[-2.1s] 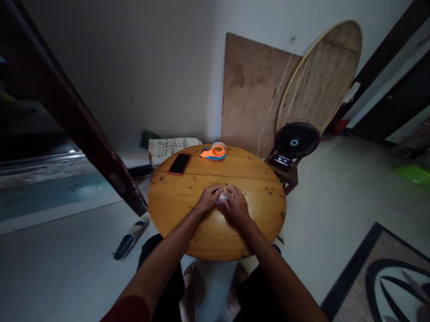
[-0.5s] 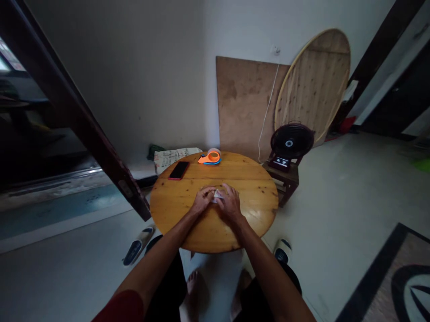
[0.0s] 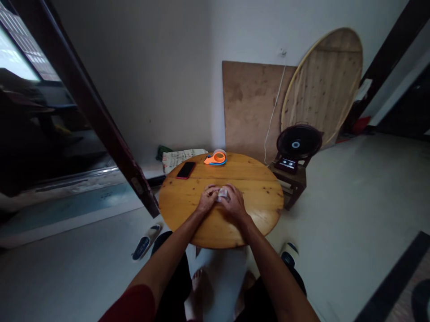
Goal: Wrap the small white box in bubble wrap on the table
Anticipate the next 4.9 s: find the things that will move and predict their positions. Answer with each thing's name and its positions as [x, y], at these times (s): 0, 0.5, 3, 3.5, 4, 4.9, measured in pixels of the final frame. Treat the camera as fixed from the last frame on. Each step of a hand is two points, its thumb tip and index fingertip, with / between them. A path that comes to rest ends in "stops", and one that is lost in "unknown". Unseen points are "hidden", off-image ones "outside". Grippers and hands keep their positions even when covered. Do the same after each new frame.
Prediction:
left hand: [218, 191]/[220, 189] [218, 191]/[220, 188] [205, 191]/[209, 189] [205, 190]/[209, 187] [202, 189]/[206, 185] [151, 230]/[154, 229]

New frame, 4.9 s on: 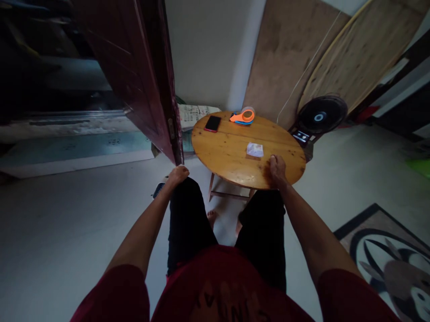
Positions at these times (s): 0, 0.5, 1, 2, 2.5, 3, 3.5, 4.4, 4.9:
left hand: [187, 173]/[188, 172] [192, 178]/[190, 180] [193, 178]/[190, 178] [247, 151]/[247, 147] [256, 149]/[250, 139] [258, 156]/[257, 144] [256, 155]/[258, 144] [262, 151]/[261, 141] [259, 150]/[259, 146]
right hand: [273, 156]/[270, 160] [272, 157]/[269, 159] [276, 157]/[270, 158] [272, 153]/[271, 150] [259, 141]/[256, 138] [261, 143]/[260, 147] [262, 142]/[260, 143] [274, 132]/[273, 132] [262, 143]/[263, 145]

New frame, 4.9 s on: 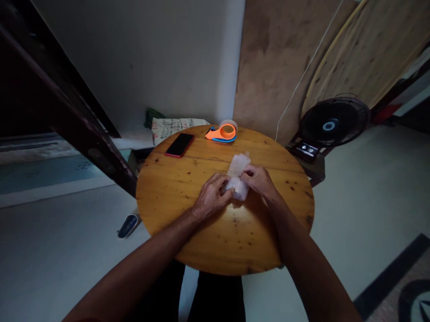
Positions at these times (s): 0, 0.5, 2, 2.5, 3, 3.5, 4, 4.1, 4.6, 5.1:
bubble wrap sheet: [237, 179] [233, 178] [235, 176] [234, 174] [233, 175] [233, 175] [232, 178] [231, 179] [231, 183] [230, 186]
left hand: [232, 190]/[233, 182] [212, 178]/[211, 169] [214, 178]/[216, 175] [211, 177]/[214, 171] [213, 179]/[215, 166] [221, 187]/[225, 179] [231, 225]/[235, 229] [230, 239]/[231, 246] [226, 191]/[231, 191] [241, 212]/[236, 177]
right hand: [242, 174]/[243, 177] [252, 171]/[250, 165] [253, 171]/[249, 169] [256, 169]/[251, 167] [254, 170]/[250, 168] [254, 171]/[249, 168] [254, 171]/[250, 169] stops

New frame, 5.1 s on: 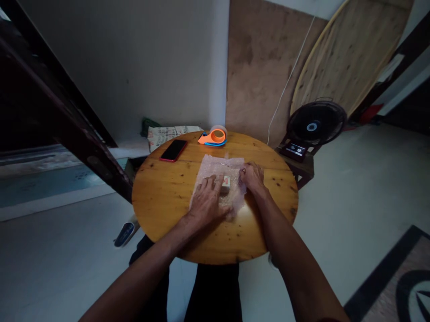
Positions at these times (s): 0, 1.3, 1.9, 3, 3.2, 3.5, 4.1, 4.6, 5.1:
small white box: [225, 184] [225, 184] [227, 180] [263, 178] stops
bubble wrap sheet: [220, 185] [220, 188] [220, 187] [212, 182] [216, 183] [220, 184] [224, 186] [221, 184] [220, 183]
left hand: [229, 208]/[224, 175] [230, 213]/[217, 177] [229, 213]/[217, 177] [230, 213]/[222, 184] [230, 214]/[222, 185] [231, 214]/[223, 187] [228, 191]/[224, 178] [228, 198]/[224, 176] [232, 203]/[228, 180]

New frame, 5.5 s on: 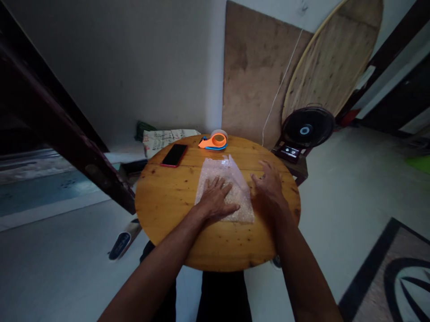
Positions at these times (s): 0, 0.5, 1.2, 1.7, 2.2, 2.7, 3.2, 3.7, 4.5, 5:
small white box: [264, 179] [258, 175] [235, 178] [227, 186] [224, 187] stops
right hand: [255, 176]/[258, 164] [254, 173]/[253, 166] [233, 175]/[232, 171] [226, 189]/[222, 175] [228, 194]/[225, 185] [228, 195]/[227, 186] [227, 196]/[225, 185] [226, 194]/[222, 185] [226, 193]/[222, 184] [231, 179]/[228, 184]

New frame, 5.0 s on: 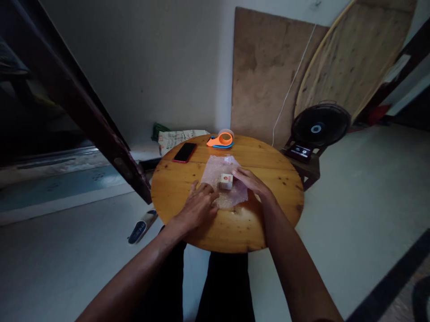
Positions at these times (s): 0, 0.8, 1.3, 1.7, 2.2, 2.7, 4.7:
small white box: [226, 181] [226, 181] [226, 181] [227, 180] [226, 181] [226, 183] [218, 183]
bubble wrap sheet: [224, 182] [227, 175] [225, 174] [225, 174] [224, 175] [224, 177] [218, 177]
left hand: [217, 204]/[219, 201] [221, 181]/[223, 181] [221, 178]/[220, 175] [225, 177]/[221, 179] [222, 179]/[219, 180] [221, 179]/[220, 177] unknown
right hand: [233, 173]/[231, 178] [239, 165]/[232, 171] [230, 179]/[232, 179] [231, 177]/[233, 177] [229, 178]/[232, 179] [229, 178]/[232, 179] [224, 184]/[222, 182]

